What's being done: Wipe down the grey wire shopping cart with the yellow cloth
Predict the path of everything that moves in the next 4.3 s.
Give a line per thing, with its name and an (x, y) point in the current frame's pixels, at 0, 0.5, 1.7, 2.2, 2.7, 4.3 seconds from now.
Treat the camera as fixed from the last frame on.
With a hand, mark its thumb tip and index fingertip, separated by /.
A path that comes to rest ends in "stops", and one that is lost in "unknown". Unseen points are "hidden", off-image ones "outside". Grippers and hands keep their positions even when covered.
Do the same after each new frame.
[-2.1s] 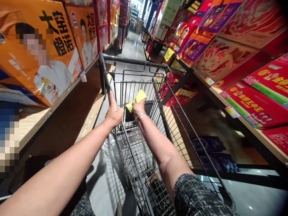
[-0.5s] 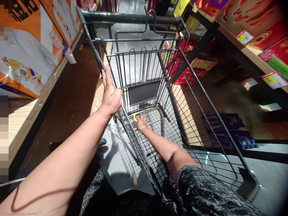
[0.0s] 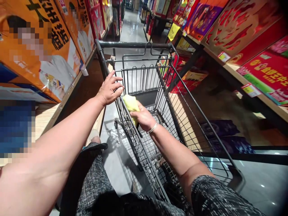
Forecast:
grey wire shopping cart: (153, 117) (155, 115) (156, 111) (158, 113) (156, 112) (153, 116)
yellow cloth: (131, 106) (132, 134) (157, 133) (142, 130) (155, 146) (148, 159)
left hand: (123, 90)/(124, 90) (122, 86)/(124, 80) (140, 112)/(143, 105) (142, 110)/(144, 103) (146, 125)/(149, 115) (146, 124)/(150, 117)
right hand: (129, 114)/(126, 101) (136, 139)/(131, 135) (158, 141)/(155, 134) (139, 135)/(136, 125) (162, 152)/(156, 148) (148, 160)/(142, 152)

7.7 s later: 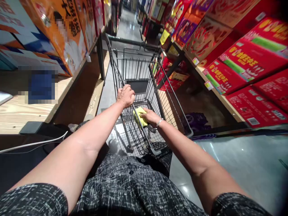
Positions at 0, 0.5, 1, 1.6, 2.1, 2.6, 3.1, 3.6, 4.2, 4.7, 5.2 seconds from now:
grey wire shopping cart: (144, 96) (146, 100) (145, 95) (146, 92) (154, 94) (151, 95) (142, 92) (144, 92) (150, 93) (155, 94) (157, 95)
yellow cloth: (140, 116) (134, 113) (151, 111) (175, 102) (183, 98) (100, 99) (112, 101) (111, 100) (128, 114) (114, 97) (117, 92)
left hand: (132, 96)/(134, 96) (135, 96)/(132, 99) (143, 100)/(140, 96) (155, 114)/(156, 101) (110, 91)/(109, 86) (66, 59)/(105, 74) (76, 71)/(107, 81) (64, 61)/(108, 74) (89, 75)/(109, 81) (101, 96)/(108, 85) (98, 92)/(105, 73)
right hand: (141, 117)/(138, 113) (136, 125)/(129, 118) (155, 119)/(150, 111) (175, 106)/(176, 100) (182, 100)/(183, 95) (109, 105)/(100, 104) (115, 110)/(108, 109) (112, 105)/(100, 104) (128, 120)/(125, 121) (121, 102)/(115, 103) (124, 98)/(117, 93)

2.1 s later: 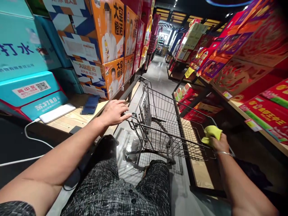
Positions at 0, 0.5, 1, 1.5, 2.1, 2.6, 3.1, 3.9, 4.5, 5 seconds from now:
grey wire shopping cart: (169, 123) (163, 124) (154, 121) (156, 121) (162, 123) (170, 124) (172, 125) (168, 127) (166, 124) (167, 124)
yellow cloth: (212, 134) (122, 120) (131, 122) (130, 121) (142, 137) (133, 119) (136, 116) (174, 129) (139, 132) (142, 136)
left hand: (131, 114)/(131, 110) (110, 95)/(130, 102) (113, 102)/(130, 107) (110, 96)/(132, 103) (119, 104)/(132, 107) (123, 117)/(131, 110) (122, 114)/(130, 101) (129, 123)/(137, 108) (126, 120)/(135, 114) (132, 118)/(132, 114)
right hand: (210, 136)/(210, 130) (127, 126)/(121, 124) (131, 131)/(126, 129) (130, 126)/(121, 123) (141, 144)/(139, 144) (137, 125)/(132, 124) (140, 122)/(136, 117) (176, 141)/(174, 130) (138, 140)/(134, 137) (143, 142)/(139, 140)

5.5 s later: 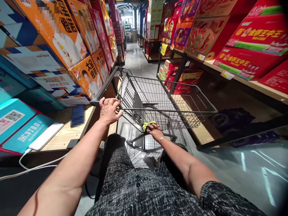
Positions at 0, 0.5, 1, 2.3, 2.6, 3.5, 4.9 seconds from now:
grey wire shopping cart: (155, 103) (152, 102) (147, 103) (147, 100) (145, 99) (149, 97) (145, 94)
yellow cloth: (149, 126) (146, 104) (188, 109) (172, 106) (137, 108) (156, 108) (169, 102)
left hand: (123, 110)/(120, 106) (122, 112)/(122, 105) (120, 113)/(121, 104) (138, 117)/(137, 104) (134, 115)/(135, 102) (138, 108)/(133, 100) (150, 109)/(149, 103)
right hand: (149, 132)/(146, 131) (149, 113)/(145, 112) (188, 113)/(190, 115) (171, 114)/(169, 108) (140, 116)/(138, 113) (157, 115)/(155, 112) (177, 109)/(170, 103)

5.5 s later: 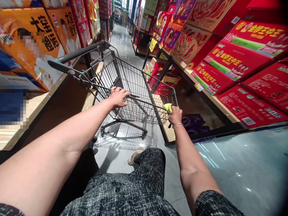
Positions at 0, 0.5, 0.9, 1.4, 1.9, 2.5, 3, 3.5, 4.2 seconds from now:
grey wire shopping cart: (128, 89) (133, 87) (135, 87) (134, 86) (136, 87) (133, 89) (132, 91) (130, 92) (131, 99)
yellow cloth: (168, 109) (161, 109) (146, 118) (160, 111) (149, 131) (134, 116) (132, 143) (134, 133) (132, 135)
left hand: (127, 104)/(129, 97) (138, 107)/(143, 98) (136, 106)/(143, 98) (135, 104)/(142, 97) (132, 103)/(138, 97) (128, 103)/(128, 98) (125, 102)/(123, 96) (131, 123)/(133, 122) (123, 122)/(123, 126)
right hand: (172, 114)/(170, 109) (164, 117)/(160, 109) (144, 125)/(140, 123) (158, 118)/(154, 115) (147, 133)/(144, 134) (135, 123)/(131, 119) (123, 152)/(123, 148) (137, 140)/(130, 139) (132, 143)/(127, 138)

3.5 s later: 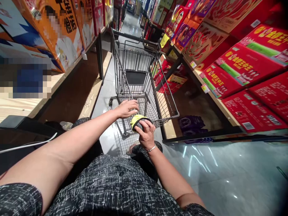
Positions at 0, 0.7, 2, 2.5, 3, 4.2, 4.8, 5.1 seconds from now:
grey wire shopping cart: (140, 83) (140, 89) (137, 89) (136, 88) (135, 89) stops
yellow cloth: (138, 121) (136, 124) (119, 127) (127, 119) (125, 133) (128, 132) (123, 135) (128, 122)
left hand: (138, 111)/(138, 112) (130, 109)/(129, 114) (124, 111)/(121, 113) (120, 107)/(115, 109) (119, 106)/(114, 109) (110, 103)/(107, 105) (128, 117)/(127, 117) (124, 117)/(122, 117)
right hand: (140, 129)/(134, 126) (135, 131)/(131, 126) (119, 134)/(115, 133) (125, 130)/(120, 127) (121, 137)/(119, 138) (124, 140)/(122, 139) (123, 140)/(118, 138) (134, 128)/(127, 125)

